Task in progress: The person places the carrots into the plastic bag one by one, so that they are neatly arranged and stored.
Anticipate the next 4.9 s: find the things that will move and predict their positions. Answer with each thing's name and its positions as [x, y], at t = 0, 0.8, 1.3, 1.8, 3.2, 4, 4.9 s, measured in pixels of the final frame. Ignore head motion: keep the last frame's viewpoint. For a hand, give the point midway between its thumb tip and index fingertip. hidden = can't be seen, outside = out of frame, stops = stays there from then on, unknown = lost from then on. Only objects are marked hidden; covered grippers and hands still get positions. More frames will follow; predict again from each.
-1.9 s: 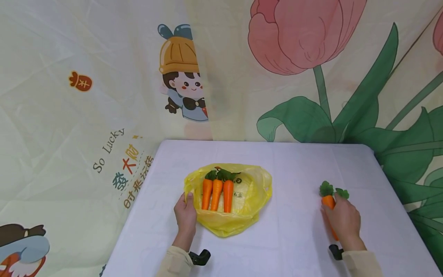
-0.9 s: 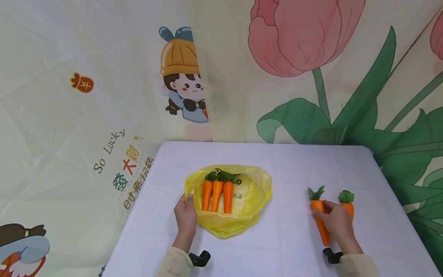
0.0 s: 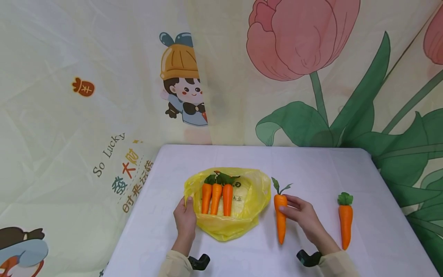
orange carrot with thin green leaves: [281, 213] [244, 196] [233, 190] [233, 197] [237, 197] stops
right hand: [267, 198] [235, 182] [225, 178] [224, 189] [227, 189] [223, 182] [263, 154]

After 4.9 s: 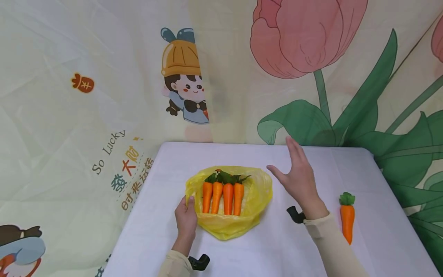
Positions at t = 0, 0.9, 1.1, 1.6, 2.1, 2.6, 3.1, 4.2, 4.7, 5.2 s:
orange carrot with bushy green leaves: [347, 220] [347, 220] [347, 220] [347, 220] [347, 222] [344, 222] [325, 218] [278, 206] [248, 196] [238, 191]
right hand: [265, 153] [339, 174] [342, 186] [340, 206] [333, 212] [328, 212] [311, 204] [264, 191] [240, 183] [232, 179]

